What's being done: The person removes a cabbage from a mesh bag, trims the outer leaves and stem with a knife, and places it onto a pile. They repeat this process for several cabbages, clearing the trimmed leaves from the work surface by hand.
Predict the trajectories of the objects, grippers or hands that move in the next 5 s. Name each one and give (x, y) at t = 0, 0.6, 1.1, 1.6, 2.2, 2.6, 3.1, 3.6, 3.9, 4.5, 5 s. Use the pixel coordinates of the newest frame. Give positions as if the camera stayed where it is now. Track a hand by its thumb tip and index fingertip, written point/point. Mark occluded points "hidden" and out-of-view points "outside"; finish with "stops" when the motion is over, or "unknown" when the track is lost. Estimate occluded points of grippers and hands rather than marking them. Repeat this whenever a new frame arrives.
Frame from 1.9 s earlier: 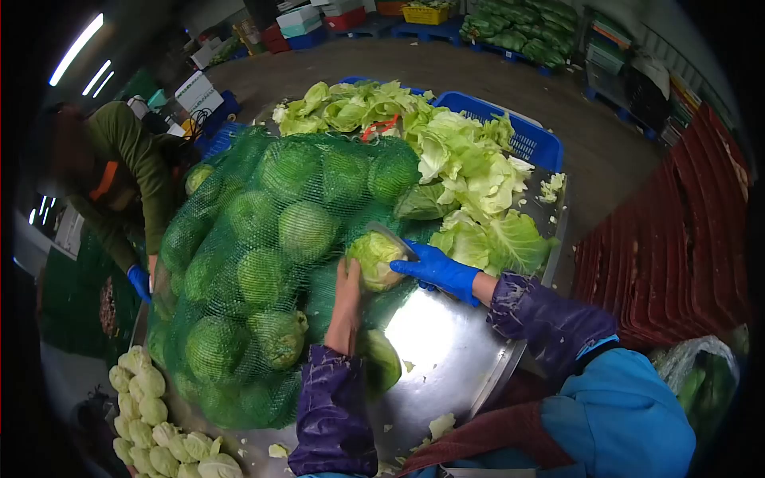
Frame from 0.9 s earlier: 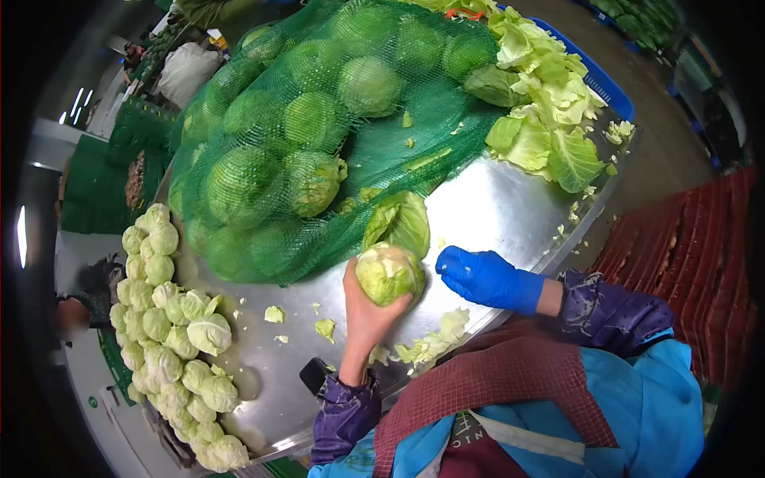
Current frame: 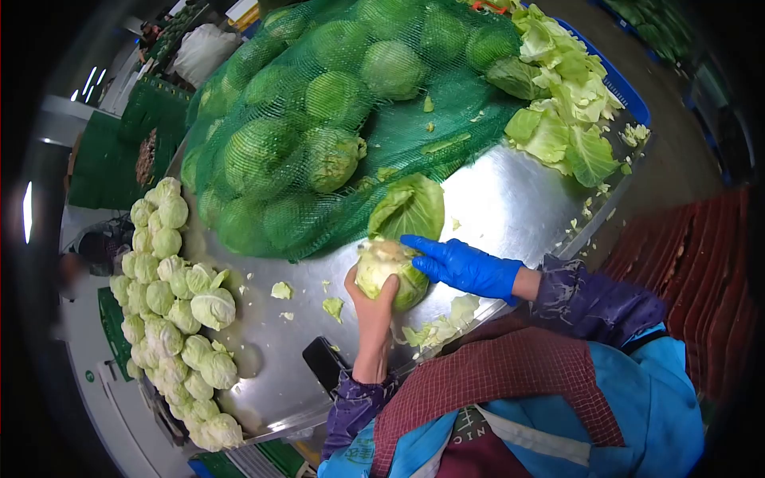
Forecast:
cabbage: (392, 274) (436, 250) (441, 249) (406, 267) (429, 255) (434, 266) (427, 262) stops
knife: (404, 247) (420, 224) (433, 205) (439, 221) (424, 220) (438, 212) (424, 253) (402, 249) (398, 256) (448, 194) (440, 227)
left hand: (401, 284)/(361, 264) (440, 266)/(407, 232) (449, 259)/(411, 231) (418, 278)/(372, 260) (451, 278)/(394, 241) (446, 295)/(405, 240) (440, 282)/(395, 244) (440, 274)/(400, 244) (443, 275)/(401, 245) (424, 280)/(381, 252) (450, 281)/(397, 254)
right hand: (417, 262)/(409, 241) (486, 230)/(469, 207) (465, 225)/(440, 199) (452, 243)/(453, 235) (455, 234)/(427, 214) (445, 229)/(439, 221) (462, 251)/(418, 244) (440, 241)/(398, 244) (441, 244)/(400, 245) (450, 218)/(448, 213) (468, 251)/(445, 221)

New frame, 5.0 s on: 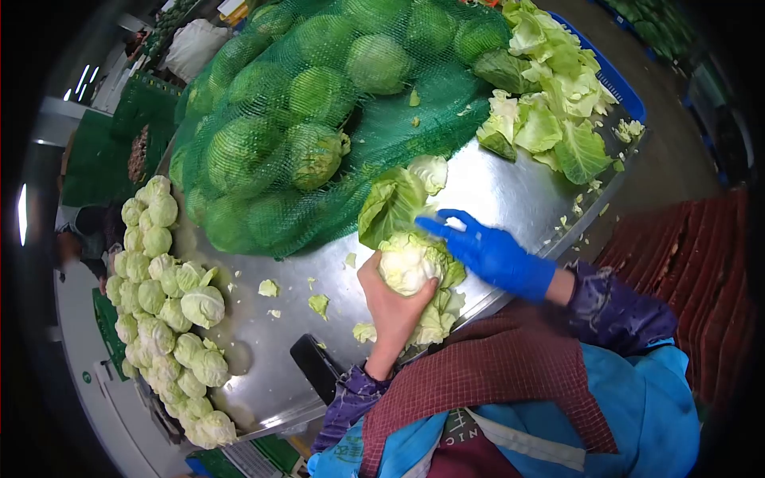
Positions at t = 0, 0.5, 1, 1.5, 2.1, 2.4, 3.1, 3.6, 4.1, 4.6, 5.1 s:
cabbage: (410, 263) (412, 260) (422, 292) (406, 280) (419, 269) (415, 292) (398, 268) (415, 265) (418, 274) (395, 280) (380, 275)
knife: (421, 226) (400, 234) (429, 210) (458, 195) (402, 227) (423, 219) (394, 228) (439, 186) (439, 207) (442, 196) (445, 183)
bunch of trimmed cabbage leaves: (398, 201) (398, 201) (412, 207) (420, 214) (404, 208) (404, 208) (404, 208) (404, 208) (404, 208) (404, 208) (403, 215)
left hand: (433, 280)/(380, 253) (435, 272)/(383, 249) (442, 302)/(392, 278) (424, 292)/(371, 261) (441, 292)/(392, 259) (433, 313)/(386, 281) (421, 285)/(375, 251) (436, 282)/(385, 244) (438, 289)/(387, 248) (419, 293)/(369, 260) (404, 291)/(359, 260)
right hand: (451, 250)/(426, 219) (440, 244)/(403, 228) (438, 230)/(428, 204) (464, 218)/(454, 192) (422, 260)/(409, 217) (427, 228)/(427, 201) (411, 268)/(398, 217) (437, 207)/(432, 181) (436, 216)/(443, 206) (426, 279)/(419, 240) (438, 224)/(433, 187)

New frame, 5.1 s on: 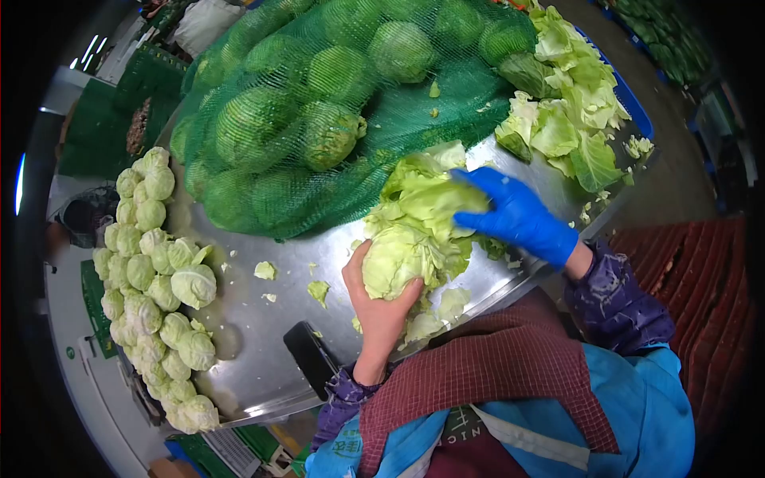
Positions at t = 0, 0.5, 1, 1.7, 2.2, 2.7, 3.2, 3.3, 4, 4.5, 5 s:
cabbage: (399, 263) (377, 267) (321, 269) (215, 381) hidden hidden hidden hidden hidden hidden hidden
cabbage: (507, 42) (507, 42) (507, 42) (507, 42) (507, 42) (507, 42) (466, 69) (457, 72) (448, 206) (448, 201) (445, 224)
knife: (465, 176) (470, 163) hidden hidden (595, 54) (581, 40) (563, 25) (571, 28) (503, 185) (468, 199) (467, 192)
green mesh bag: (347, 102) (347, 102) (347, 102) (347, 102) (347, 102) (347, 94) (359, 91) (357, 92) stops
heap of cabbage leaves: (567, 96) (567, 96) (567, 96) (567, 96) (590, 73) (595, 87) stops
bunch of trimmed cabbage leaves: (433, 201) (442, 207) (415, 212) (520, 148) (571, 86) hidden hidden hidden hidden hidden hidden
left hand: (416, 282)/(371, 246) (340, 268)/(377, 239) (318, 274)/(352, 238) (214, 346)/(228, 333) (380, 141)/(376, 130) (451, 88)/(445, 74) (483, 90)/(460, 66) (471, 94)/(448, 80) (451, 246)/(417, 187) (454, 233)/(414, 182) (450, 264)/(411, 210)
right hand: (459, 216)/(456, 178) (478, 200)/(475, 183) (411, 272)/(391, 201) (526, 171)/(517, 164) (590, 59)/(595, 59) (521, 25)/(523, 30) (546, 25)/(544, 31) (555, 29)/(555, 36) (513, 208)/(500, 190) (495, 216)/(481, 197) (475, 210)/(473, 195)

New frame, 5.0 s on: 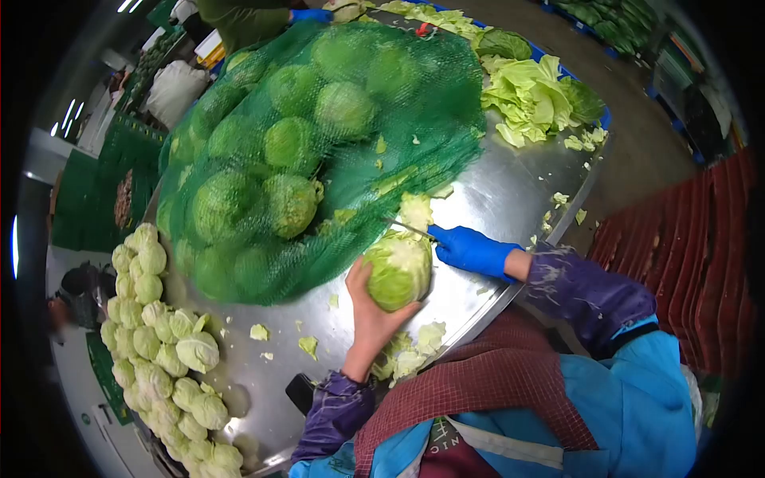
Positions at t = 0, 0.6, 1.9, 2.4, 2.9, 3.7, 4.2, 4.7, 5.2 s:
cabbage: (397, 271) (378, 287) (376, 298) (392, 274) (383, 281) (383, 295) (383, 296) (371, 285) (382, 284)
knife: (422, 233) (404, 213) (432, 218) (381, 241) (373, 274) (395, 259) (401, 241) (385, 252) (363, 254)
bunch of trimmed cabbage leaves: (415, 213) (415, 213) (416, 244) (379, 244) stops
left hand: (415, 303)/(368, 263) (381, 300)/(345, 282) (400, 314)/(347, 283) (415, 292)/(359, 263) (409, 302)/(352, 268) (410, 318)/(353, 285) (411, 315)/(351, 284) (380, 307)/(346, 280) (406, 305)/(352, 276)
right hand: (431, 249)/(430, 234) (436, 238)/(416, 215) (443, 234)/(439, 213) (417, 255)/(389, 238) (404, 280)/(373, 267) (399, 291)/(403, 257) (408, 271)/(409, 258) (393, 276)/(385, 252) (402, 261)/(363, 250)

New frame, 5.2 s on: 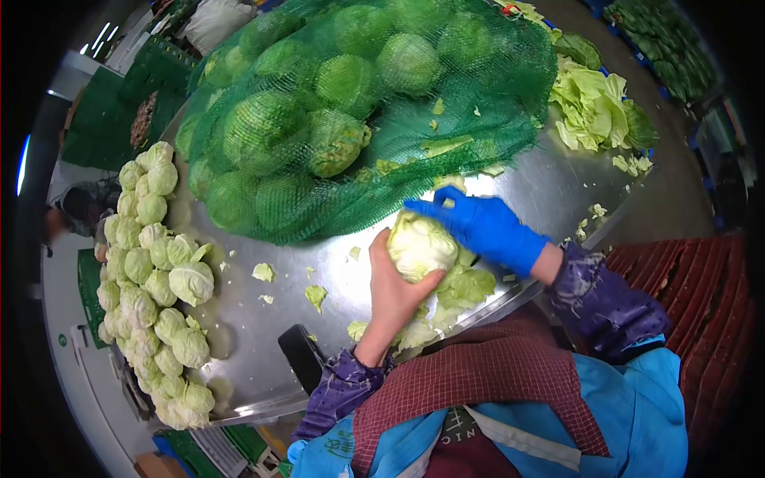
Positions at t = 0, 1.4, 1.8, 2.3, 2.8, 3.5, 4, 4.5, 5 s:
cabbage: (423, 246) (427, 268) (421, 275) (403, 268) (408, 267) (386, 273) (378, 268) (392, 272) (381, 277)
knife: (409, 209) (419, 203) (410, 237) (458, 170) (486, 179) (422, 219) (407, 250) (393, 276) (395, 234)
bunch of trimmed cabbage leaves: (463, 263) (463, 263) (463, 263) (458, 224) (466, 223) (463, 199) stops
left hand: (439, 274)/(387, 231) (434, 295)/(398, 238) (430, 303)/(390, 249) (420, 298)/(377, 246) (405, 285)/(377, 244) (350, 276)/(395, 249) (325, 275)/(372, 247) (359, 267)/(386, 254) (320, 281)/(371, 254)
right hand: (448, 227)/(411, 205) (426, 221)/(410, 191) (431, 284)/(429, 211) (476, 221)/(471, 169) (481, 196)/(483, 167) (421, 294)/(408, 220) (421, 269)/(404, 225) (425, 263)/(408, 230) (414, 274)/(412, 240)

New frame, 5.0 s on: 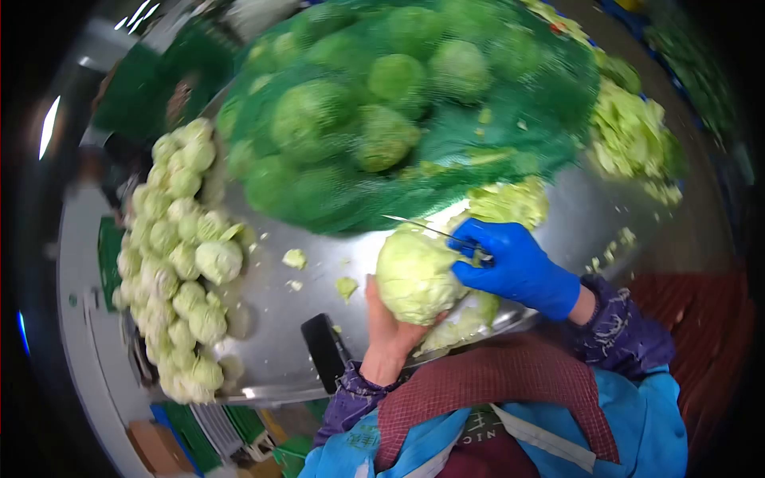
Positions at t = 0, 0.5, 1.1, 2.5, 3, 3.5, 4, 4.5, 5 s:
cabbage: (420, 275) (298, 288) (214, 296) stops
cabbage: (459, 72) (459, 72) (459, 72) (494, 164) (469, 237) (478, 230) (482, 259) (432, 271) (475, 251)
knife: (442, 234) (488, 193) (439, 290) (510, 127) (505, 178) (498, 225) (512, 223) (494, 220) (484, 229)
bunch of trimmed cabbage leaves: (504, 206) (473, 261) (479, 252) (574, 152) stops
left hand: (358, 272)/(411, 252) (278, 288)/(281, 280) (257, 220)/(253, 209) (463, 203)/(499, 145) (470, 273)/(430, 221) (488, 260)/(446, 208) (489, 298)/(453, 250) (422, 280)/(402, 254) (481, 266)/(444, 230)
right hand: (457, 275)/(457, 243) (484, 233)/(485, 226) (474, 309)/(445, 276) (506, 136)/(483, 143) (521, 249)/(513, 232) (514, 250)/(509, 226) (515, 247)/(514, 226) (503, 238)/(499, 215) (513, 265)/(499, 226)

